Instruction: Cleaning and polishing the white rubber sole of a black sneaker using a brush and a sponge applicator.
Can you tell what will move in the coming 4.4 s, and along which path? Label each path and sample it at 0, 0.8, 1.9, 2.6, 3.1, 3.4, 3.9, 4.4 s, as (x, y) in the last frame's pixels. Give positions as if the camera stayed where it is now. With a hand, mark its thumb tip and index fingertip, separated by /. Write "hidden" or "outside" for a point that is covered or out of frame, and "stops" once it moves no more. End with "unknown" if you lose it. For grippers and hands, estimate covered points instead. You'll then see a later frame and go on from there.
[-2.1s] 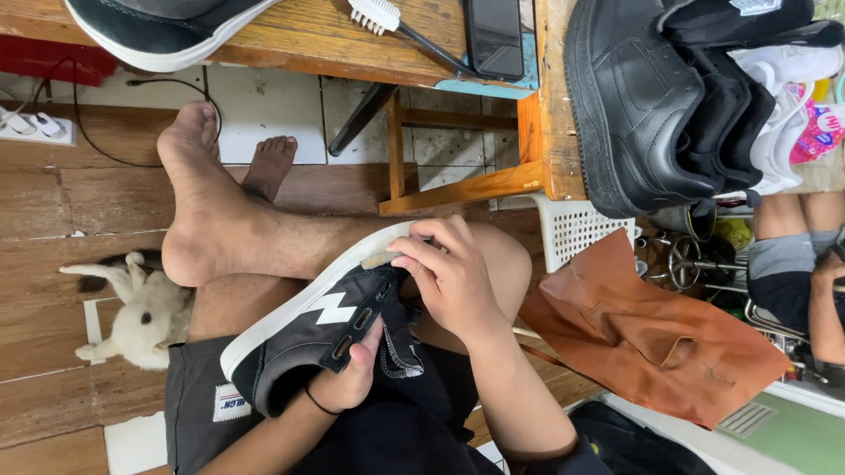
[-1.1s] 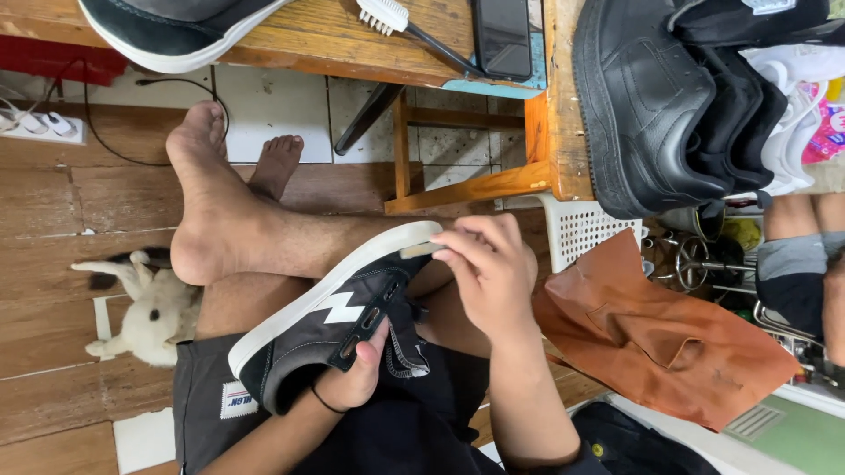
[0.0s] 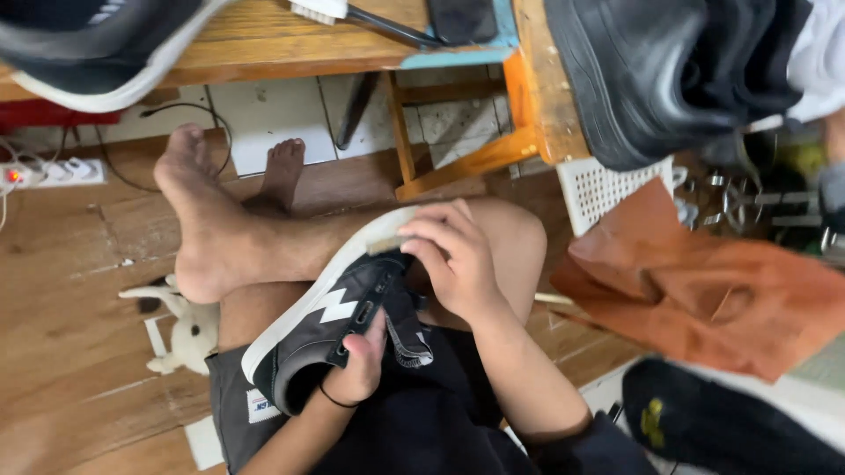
black sneaker with white sole and lightning logo: (333, 313) (347, 289) (340, 279) (338, 281) (335, 289) (332, 296) (329, 300) (330, 304)
small grey brush with tan bristles: (396, 243) (415, 247) (429, 215) (423, 224) (396, 251) (400, 251) (404, 257) (405, 230)
left hand: (345, 341)/(396, 274) (302, 316)/(393, 260) (279, 285)/(365, 257) (290, 289)/(369, 263) (315, 292)/(389, 254) (331, 303)/(393, 264) (330, 305)/(389, 262) (342, 313)/(392, 267)
right hand: (411, 238)/(405, 232) (420, 251)/(425, 238) (425, 229)/(434, 216) (422, 242)/(424, 228) (400, 258)/(403, 244) (402, 261)/(403, 245) (406, 263)/(405, 249) (414, 238)/(409, 227)

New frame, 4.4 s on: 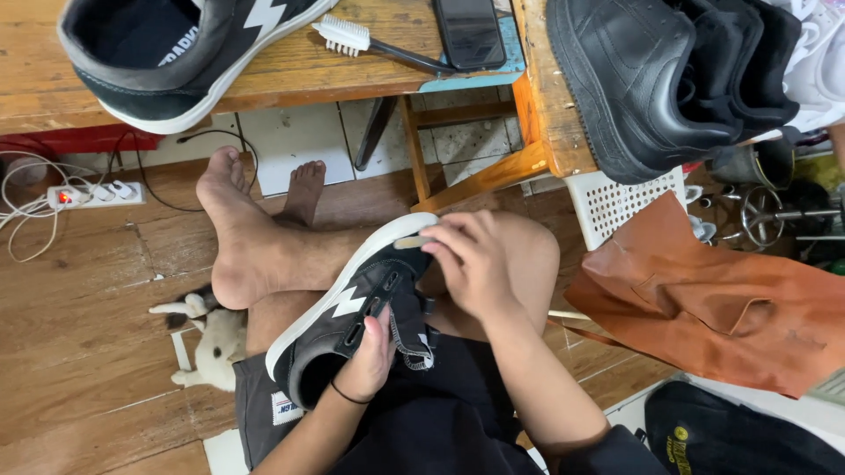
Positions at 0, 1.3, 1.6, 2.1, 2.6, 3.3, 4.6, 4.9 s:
black sneaker with white sole and lightning logo: (350, 310) (361, 303) (358, 337) (356, 337) (370, 355) (334, 288) (330, 312) (324, 320)
small grey brush with tan bristles: (420, 241) outside outside outside outside hidden hidden hidden
left hand: (362, 318)/(407, 276) (323, 322)/(403, 283) (258, 297)/(300, 275) (233, 358)/(294, 329) (163, 420)/(339, 320) (247, 273)/(357, 235) (298, 317)/(367, 274) (323, 334)/(380, 286)
right hand: (428, 247)/(424, 236) (474, 157)/(467, 149) (444, 185)/(444, 176) (430, 203)/(430, 195) (438, 198)/(427, 198) (383, 262)/(347, 235) (402, 273)/(377, 233) (406, 275)/(388, 228)

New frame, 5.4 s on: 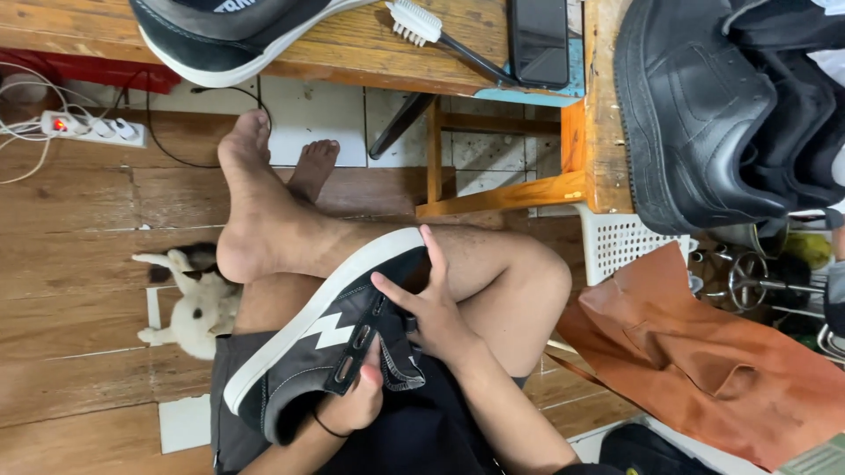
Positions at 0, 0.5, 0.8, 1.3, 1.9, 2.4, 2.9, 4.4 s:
black sneaker with white sole and lightning logo: (330, 330) (328, 329) (328, 330) (328, 330) (326, 331) (324, 329) (330, 342) (312, 271)
left hand: (373, 371)/(397, 304) (372, 365)/(394, 301) (375, 369)/(400, 320) (371, 362)/(400, 306) (372, 362)/(387, 291) (372, 362)/(396, 323) (388, 368)/(411, 323) (208, 211)/(312, 241)
right hand: (383, 310)/(373, 279) (382, 305)/(384, 261) (385, 308)/(371, 277) (383, 303)/(408, 243) (386, 308)/(369, 283) (421, 291)/(388, 267) (392, 292)/(357, 308) (415, 277)/(352, 269)

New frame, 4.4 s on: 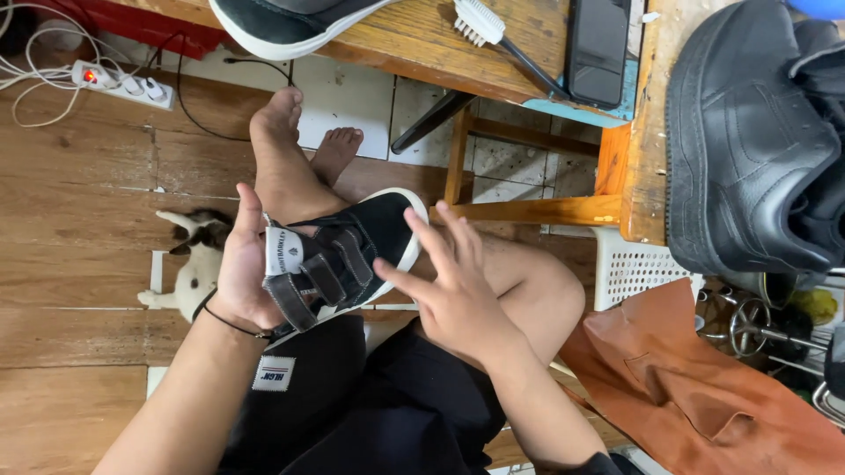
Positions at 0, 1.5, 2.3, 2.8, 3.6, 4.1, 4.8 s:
black sneaker with white sole and lightning logo: (333, 261) (333, 268) (327, 267) (324, 267) (321, 279) (313, 317) (426, 341)
left hand: (237, 186)/(337, 231) (241, 181)/(342, 236) (229, 164)/(339, 219) (227, 160)/(333, 221) (236, 394)/(220, 253) (282, 419)/(242, 350) (422, 367)/(427, 294)
right hand: (432, 281)/(373, 264) (459, 249)/(405, 228) (429, 301)/(366, 301) (417, 294)/(371, 292) (390, 288)/(409, 226) (399, 313)/(426, 223) (424, 455)/(401, 412)

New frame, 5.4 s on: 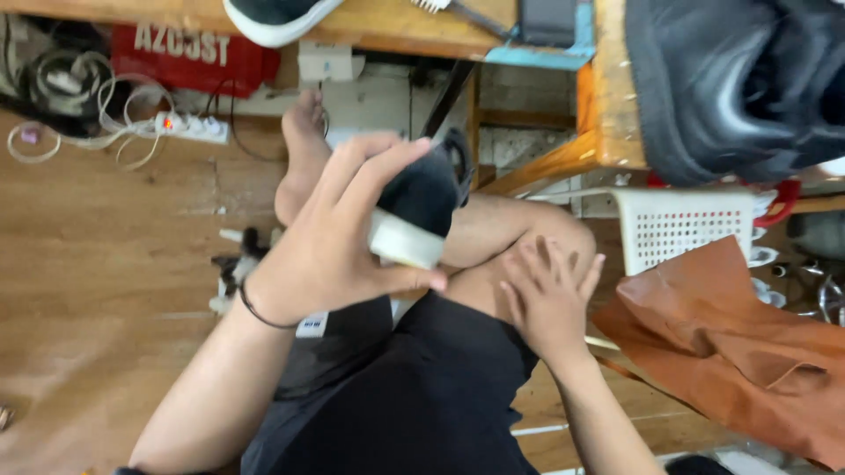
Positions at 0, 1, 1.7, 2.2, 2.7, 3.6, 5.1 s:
black sneaker with white sole and lightning logo: (416, 198) (453, 220) (459, 223) (444, 236) (443, 218) stops
white-headed brush with black handle: (462, 12) (456, 17) (557, 265) (553, 287) (532, 262) (532, 268) (539, 245)
left hand: (449, 292)/(428, 151) (462, 203)/(483, 184) (444, 191)/(493, 189) (443, 212)/(499, 190) (451, 194)/(508, 169) (459, 202)/(516, 172) (435, 198)/(512, 174)
right hand: (500, 289)/(507, 264) (463, 29)/(478, 14) (565, 249)/(525, 229) (570, 285)/(539, 288) (551, 261)/(514, 249) (541, 251)/(510, 246) (548, 244)/(510, 239)

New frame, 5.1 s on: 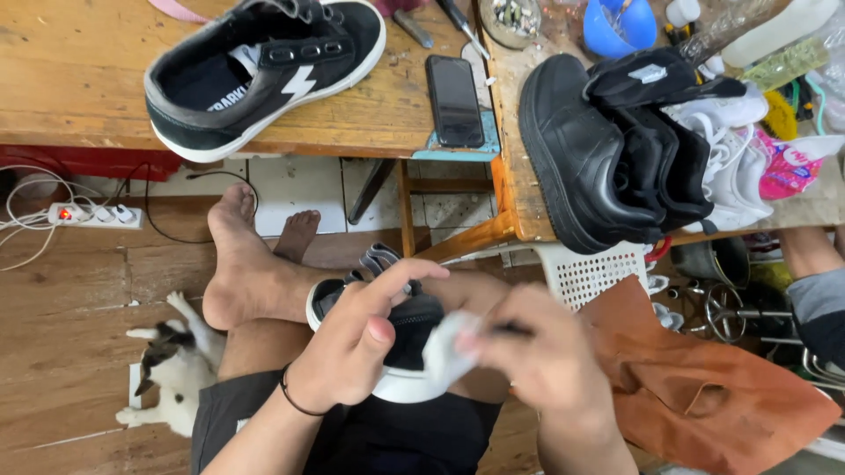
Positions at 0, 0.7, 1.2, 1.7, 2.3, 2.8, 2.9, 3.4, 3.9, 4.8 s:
white-headed brush with black handle: (478, 338) (488, 297) (474, 308) (461, 315) (452, 310) (456, 289) (436, 355) (451, 335) (435, 326) (401, 384)
left hand: (383, 330)/(447, 277) (379, 328)/(444, 270) (358, 342)/(434, 275) (360, 347)/(429, 283) (340, 340)/(420, 283) (326, 326)/(415, 275) (320, 330)/(412, 277) (315, 341)/(404, 285) (298, 343)/(387, 288) (291, 350)/(372, 300)
right hand: (486, 336)/(452, 335) (489, 316)/(468, 307) (467, 322)/(463, 324) (462, 330)/(454, 321) (444, 333)/(453, 321) (440, 316)/(455, 322) (432, 342)/(425, 349) (448, 347)/(449, 333) (431, 352)/(441, 327) (410, 355)/(411, 348)

